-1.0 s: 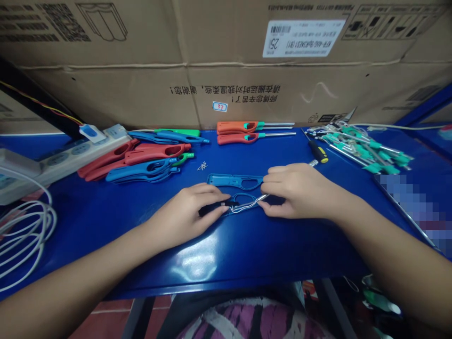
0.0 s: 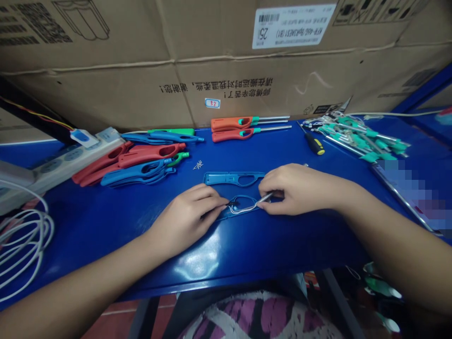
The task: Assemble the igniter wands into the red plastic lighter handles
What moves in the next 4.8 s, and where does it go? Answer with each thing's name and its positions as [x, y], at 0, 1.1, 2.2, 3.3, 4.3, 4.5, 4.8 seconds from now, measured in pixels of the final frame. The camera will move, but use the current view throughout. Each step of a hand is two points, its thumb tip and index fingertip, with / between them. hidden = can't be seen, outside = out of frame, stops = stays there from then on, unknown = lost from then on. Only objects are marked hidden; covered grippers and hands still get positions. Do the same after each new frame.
metal igniter wand with green collar and wires: [266, 197] [264, 199] [259, 204] [260, 204] [262, 207] stops
left hand: [225, 208]/[232, 204] [226, 207]/[233, 206] [226, 208]/[232, 205] [227, 212]/[232, 201] [227, 216]/[233, 212] [228, 215]/[230, 215] [228, 237]/[230, 213]
right hand: [262, 205]/[274, 205] [273, 196]/[276, 203] [259, 206]/[275, 205] [268, 211]/[254, 210] [258, 221]/[259, 219] stops

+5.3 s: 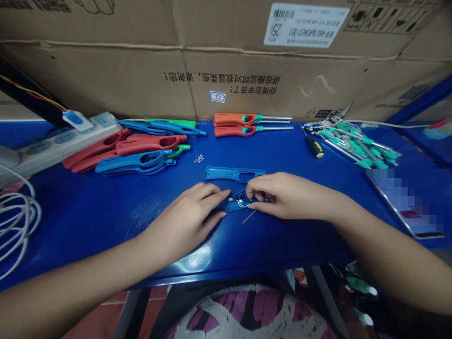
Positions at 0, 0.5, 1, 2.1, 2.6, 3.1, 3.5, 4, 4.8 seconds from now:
blue lighter handle half: [232, 204] [235, 203] [234, 202] [232, 196] [233, 195] [234, 195] [233, 196] [233, 196] [236, 193]
metal igniter wand with green collar and wires: [258, 199] [249, 199] [260, 196] [260, 193] [260, 194] [265, 193] [263, 195] [261, 194] [285, 186]
left hand: [225, 212]/[235, 194] [227, 211]/[240, 198] [220, 211]/[236, 196] [216, 211]/[240, 202] [217, 210]/[242, 202] [217, 210]/[242, 202] [216, 210]/[241, 202] [216, 212]/[239, 203] [220, 207]/[242, 200]
right hand: [253, 206]/[253, 204] [247, 195]/[251, 199] [263, 199]/[253, 203] [260, 193]/[263, 190] [263, 190]/[264, 194] [267, 199]/[259, 197] [263, 201]/[254, 203] [257, 202]/[251, 200] [274, 154]/[267, 153]

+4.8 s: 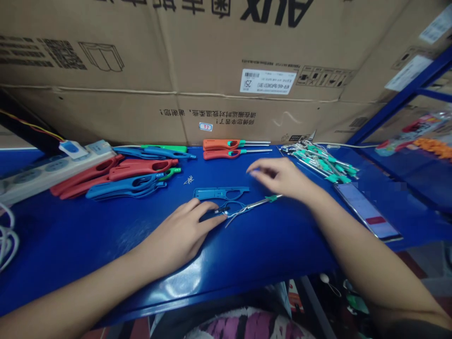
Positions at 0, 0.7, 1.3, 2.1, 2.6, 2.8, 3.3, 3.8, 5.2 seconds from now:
blue lighter handle half: [222, 211] [222, 212] [222, 210] [218, 215] [214, 219] [214, 220] [213, 220] stops
small green plastic trigger: hidden hidden [257, 182] [229, 208] [226, 213] [226, 212] [226, 213] [225, 214] [225, 219]
left hand: [208, 225]/[229, 217] [209, 224]/[224, 217] [208, 225]/[225, 216] [213, 222]/[223, 211] [212, 226]/[222, 213] [213, 225]/[221, 214] [212, 226]/[221, 211] [211, 225]/[224, 209] [213, 231]/[220, 205]
right hand: [254, 174]/[248, 174] [302, 149]/[300, 151] [258, 187]/[264, 183] [237, 208]/[237, 211] [235, 214]/[237, 217] [234, 213]/[237, 217] [235, 216]/[239, 219] [232, 216]/[235, 219] [231, 224]/[228, 207]

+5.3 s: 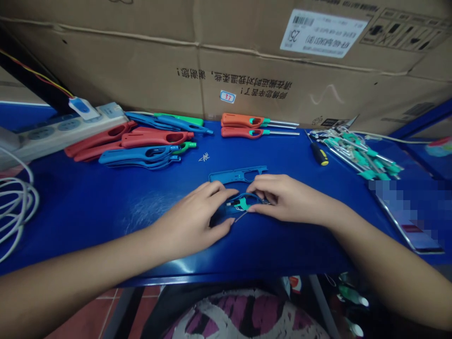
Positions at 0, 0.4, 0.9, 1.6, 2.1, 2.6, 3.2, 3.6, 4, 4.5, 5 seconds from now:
blue lighter handle half: [231, 206] [233, 205] [232, 204] [233, 202] [237, 201] stops
metal igniter wand with green collar and wires: hidden hidden hidden hidden [271, 205] [316, 194] stops
small green plastic trigger: [242, 203] [242, 207] [243, 205] [245, 201] [252, 199] stops
small clear gas tank with white valve: hidden hidden hidden hidden hidden hidden hidden [254, 169] [226, 184] [228, 193] [227, 197]
left hand: [233, 219]/[240, 194] [238, 212]/[235, 209] [237, 211]/[234, 207] [233, 205]/[237, 203] [232, 212]/[242, 191] [227, 207]/[239, 193] [227, 208]/[242, 194] [238, 204]/[246, 189] [234, 194]/[238, 191] [238, 199]/[230, 199] [236, 201]/[237, 199]
right hand: [249, 211]/[248, 199] [250, 211]/[245, 203] [261, 207]/[251, 203] [263, 201]/[265, 199] [272, 210]/[280, 207] [291, 161]/[283, 161] [350, 156]/[355, 152] [257, 180]/[263, 177] [245, 216]/[240, 202] [252, 205]/[253, 206] [246, 195]/[252, 193]

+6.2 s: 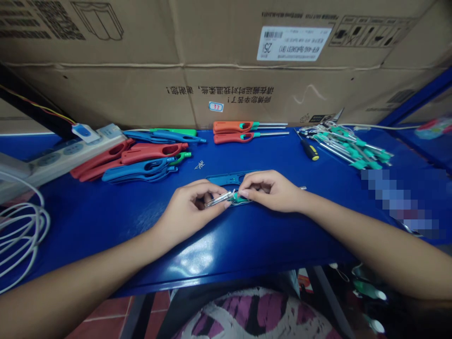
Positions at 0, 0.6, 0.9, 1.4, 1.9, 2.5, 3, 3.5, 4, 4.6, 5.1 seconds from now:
blue lighter handle half: [233, 202] [233, 202] [233, 202] [233, 202] [233, 202] [233, 202] [233, 202] [233, 202] [233, 202] [233, 202] [220, 206]
left hand: [229, 203]/[228, 198] [229, 204]/[229, 197] [230, 205]/[231, 198] [231, 206]/[233, 198] [232, 205]/[235, 197] [231, 206]/[232, 199] [232, 204]/[233, 197] [233, 203]/[235, 196] [221, 210]/[220, 204] [219, 207]/[221, 205] [216, 209]/[220, 204]
right hand: [241, 195]/[241, 199] [241, 194]/[242, 198] [240, 195]/[242, 200] [238, 196]/[240, 201] [237, 196]/[239, 202] [237, 197]/[240, 198] [236, 196]/[242, 196] [236, 193]/[242, 197] [238, 186]/[239, 187] [238, 188]/[238, 191] [243, 213]/[226, 206]

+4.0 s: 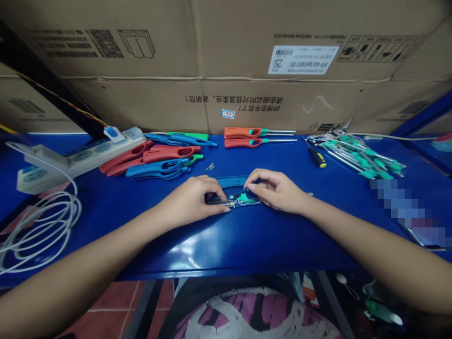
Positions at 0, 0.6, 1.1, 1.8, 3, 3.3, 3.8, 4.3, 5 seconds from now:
blue lighter handle cover half: [237, 181] [237, 181] [237, 181] [237, 181] [237, 181] [241, 181] [241, 183] [228, 167] [230, 178]
left hand: [229, 209]/[229, 203] [227, 206]/[229, 204] [225, 207]/[229, 203] [223, 206]/[227, 202] [225, 204]/[229, 203] [227, 202]/[230, 200] [226, 192]/[236, 175] [222, 178]/[223, 179] [231, 196]/[230, 180]
right hand: [247, 187]/[247, 188] [246, 189]/[246, 191] [250, 212]/[234, 205] [252, 218]/[234, 204] [253, 213]/[235, 201] [266, 183]/[257, 180] [259, 187]/[262, 185] [260, 196]/[260, 192] [260, 200]/[260, 200]

